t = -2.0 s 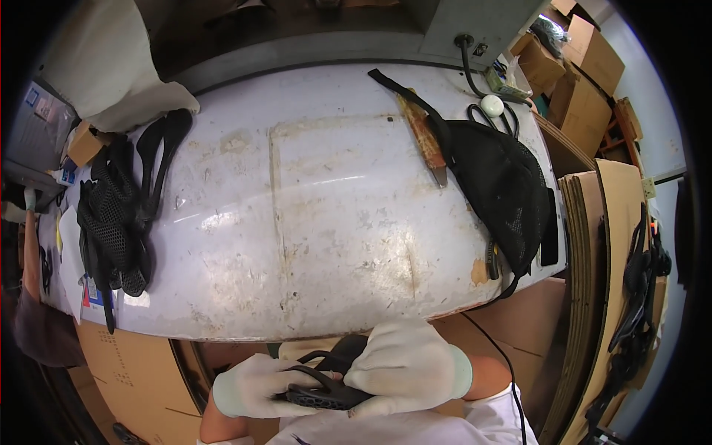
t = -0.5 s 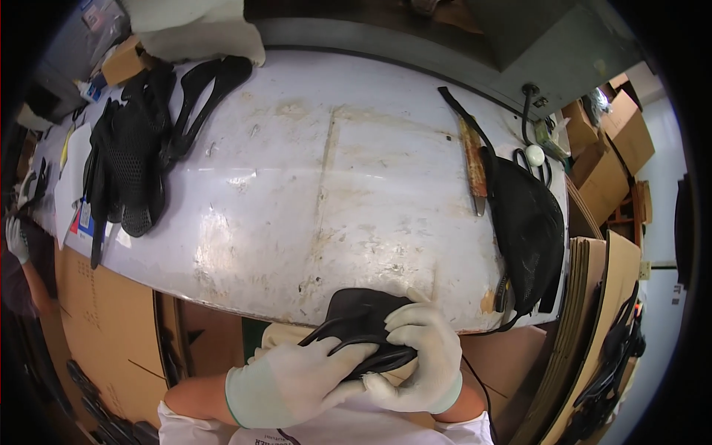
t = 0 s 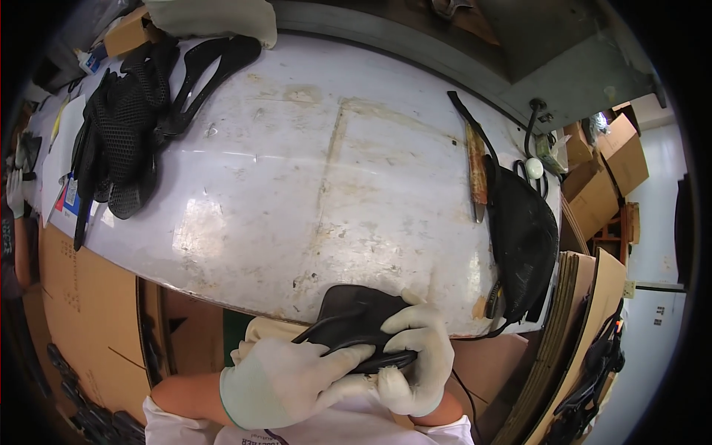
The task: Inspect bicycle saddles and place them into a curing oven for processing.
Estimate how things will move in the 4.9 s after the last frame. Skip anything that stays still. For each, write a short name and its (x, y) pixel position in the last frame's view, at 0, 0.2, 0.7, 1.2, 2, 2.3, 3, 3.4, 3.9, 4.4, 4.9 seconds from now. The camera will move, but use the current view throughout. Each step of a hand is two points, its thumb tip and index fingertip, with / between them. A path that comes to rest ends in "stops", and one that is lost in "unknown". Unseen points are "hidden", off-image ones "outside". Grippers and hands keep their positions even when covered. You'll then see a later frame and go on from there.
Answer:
black honeycomb bicycle saddle: (356, 328) (355, 328) (354, 327) (350, 331) (353, 329) (354, 329) (359, 330) (360, 330) (348, 372) (346, 375) (344, 363)
left hand: (359, 390)/(370, 346) (358, 384)/(363, 348) (354, 381)/(360, 348) (351, 388)/(350, 351) (349, 382)/(352, 347) (351, 379)/(350, 348) (354, 382)/(347, 351) (355, 383)/(346, 358) (316, 386)/(336, 349) (344, 357)/(334, 340) (330, 356)/(325, 324)
right hand: (373, 368)/(392, 346) (376, 367)/(389, 350) (374, 369)/(385, 347) (363, 374)/(381, 344) (375, 377)/(380, 353) (371, 367)/(378, 345) (373, 374)/(385, 337) (378, 387)/(382, 353) (423, 385)/(379, 361) (361, 369)/(366, 358) (356, 341)/(363, 322)

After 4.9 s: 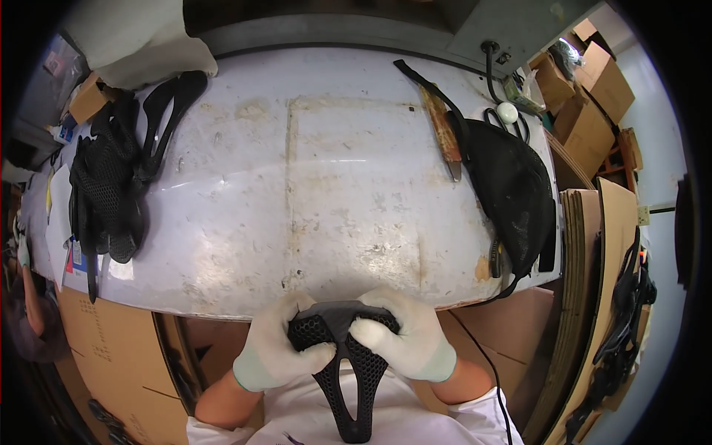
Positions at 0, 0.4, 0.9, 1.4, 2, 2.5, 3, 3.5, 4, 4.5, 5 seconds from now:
black honeycomb bicycle saddle: (347, 354) (356, 360) (355, 359) (352, 358) (389, 321) (326, 295) (424, 181) (616, 369) (619, 324) hidden hidden
black honeycomb saddle pad: (167, 117) (167, 117) (167, 117) (167, 117) (167, 117) (167, 117) (167, 117) (167, 117) (167, 117) (166, 107) (359, 180)
left hand: (329, 349)/(320, 318) (350, 363)/(343, 320) (349, 363)/(339, 323) (344, 339)/(331, 338) (334, 388)/(347, 340) (257, 320)/(244, 286) (233, 231)/(259, 171) (258, 255)/(270, 230) (247, 277)/(263, 259) (158, 175)/(156, 166) (336, 63)/(338, 39)
right hand: (349, 329)/(358, 310) (369, 352)/(369, 315) (366, 350)/(373, 319) (370, 318)/(369, 325) (434, 285)/(369, 297) (381, 294)/(385, 274) (474, 289)/(451, 294) (605, 376)/(607, 363) (612, 363)/(615, 353) (343, 301)/(340, 268) (407, 252)/(380, 234)

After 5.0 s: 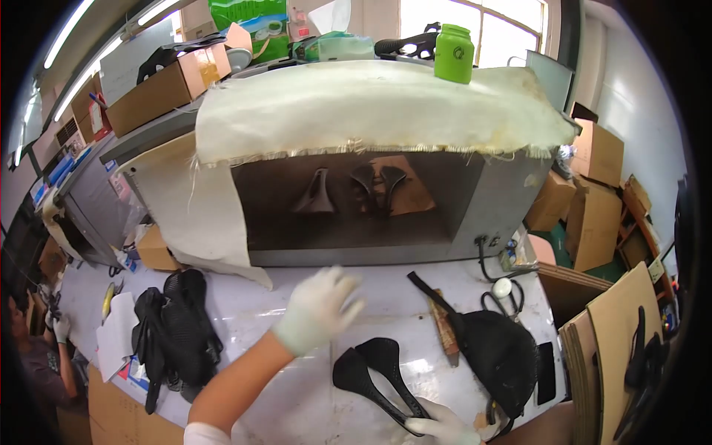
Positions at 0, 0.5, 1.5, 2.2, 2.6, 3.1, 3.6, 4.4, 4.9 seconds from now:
black honeycomb saddle pad: (380, 380) (441, 380) (385, 181) (389, 200) stops
black honeycomb saddle pad: (378, 187) (378, 190) (328, 388) (328, 388) (328, 388) (328, 388) (328, 388) (316, 387) (281, 388)
black saddle base shell: (316, 194) (316, 194) (316, 194) (323, 194) (360, 213) (388, 262) (408, 437) (391, 438) outside
black saddle base shell: hidden hidden hidden hidden hidden outside (310, 215) (304, 190) (304, 190)
left hand: (364, 302)/(364, 282) (386, 218)/(366, 191) (291, 436)/(275, 413) outside outside outside (297, 249)/(295, 231) (292, 415)/(304, 407) (273, 410)/(241, 392)
right hand: (412, 422)/(397, 410) (501, 388)/(489, 383) (382, 200)/(397, 197) (324, 201)/(321, 194) (393, 219)/(388, 216) (443, 296)/(434, 289) outside outside outside

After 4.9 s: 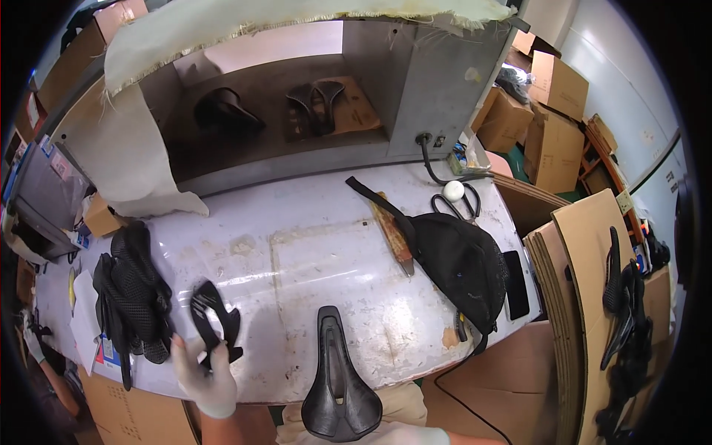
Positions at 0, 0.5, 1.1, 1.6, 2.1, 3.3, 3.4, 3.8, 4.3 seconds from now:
black honeycomb saddle pad: (216, 323) (332, 352) (336, 364) (336, 370) (335, 374) (345, 388) stops
black saddle base shell: (338, 380) (336, 399) (337, 398) (337, 403) (337, 416) (342, 416) stops
left hand: (217, 351)/(173, 334) (319, 381)/(310, 340) (322, 384)/(313, 351) (328, 393)/(319, 356) (328, 386)/(316, 350) (328, 364)/(329, 330) (327, 364)/(328, 330) (329, 362)/(332, 332) (327, 365)/(331, 335)
right hand: outside (353, 383)/(353, 344) (355, 381)/(351, 346) (353, 391)/(350, 355) (347, 385)/(349, 352) (375, 443)/(359, 416) (375, 442)/(359, 415) outside/(355, 418) (377, 431)/(359, 415)

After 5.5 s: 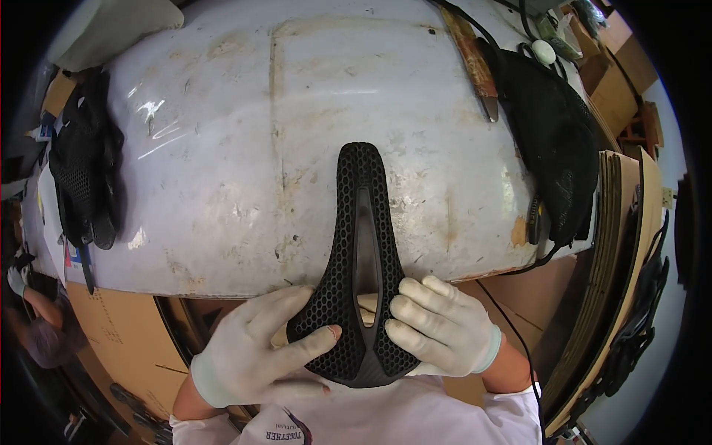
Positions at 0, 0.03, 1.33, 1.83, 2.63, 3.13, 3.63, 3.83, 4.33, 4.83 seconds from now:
black honeycomb saddle pad: (360, 278) (360, 277) (359, 280) (346, 322) (339, 320) (352, 380) (344, 384) (331, 382) (216, 333) (205, 355)
black saddle base shell: (367, 311) (366, 310) (365, 306) (357, 355) (346, 364) (338, 341) (324, 343) (319, 345) (292, 331) (280, 337)
left hand: (323, 390)/(339, 335) (326, 389)/(340, 335) (353, 228)/(348, 190) (353, 321)/(331, 257) (338, 347)/(336, 295) (327, 375)/(349, 353) (326, 374)/(345, 353) (323, 373)/(336, 355) (324, 370)/(319, 348) (316, 359)/(323, 362)
right hand: (409, 344)/(395, 319) (409, 343)/(393, 319) (404, 352)/(385, 325) (403, 393)/(384, 358) (347, 368)/(348, 294) (342, 406)/(376, 369) (338, 400)/(376, 373) (330, 399)/(369, 376) (332, 391)/(366, 364) (334, 383)/(368, 359)

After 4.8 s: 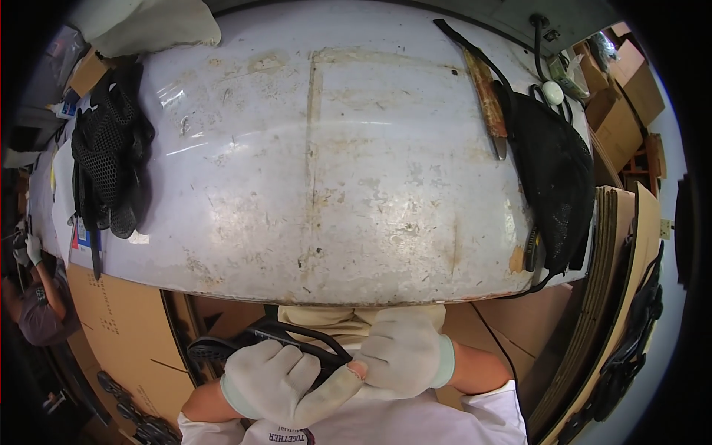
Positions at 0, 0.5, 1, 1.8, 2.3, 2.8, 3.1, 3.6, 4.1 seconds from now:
black honeycomb saddle pad: (220, 352) (283, 353) (317, 370) (315, 368) (328, 332) (328, 334) (326, 333) (320, 323) (319, 315)
black saddle base shell: (295, 340) (312, 331) (330, 345) (327, 320) (343, 281) (336, 279) (336, 279) (338, 272) (341, 266)
left hand: (327, 363)/(336, 366) (196, 373)/(218, 333) (222, 397)/(262, 358) (292, 404)/(294, 341) (302, 354)/(301, 322) (305, 354)/(297, 324) (290, 352)/(289, 326) (327, 351)/(295, 305) (326, 326)/(294, 295)
right hand: (341, 387)/(374, 367) (392, 364)/(408, 330) (412, 387)/(429, 345) (349, 370)/(391, 321) (359, 346)/(424, 323) (353, 348)/(420, 318) (349, 350)/(420, 313) (347, 338)/(420, 305) (342, 323)/(419, 302)

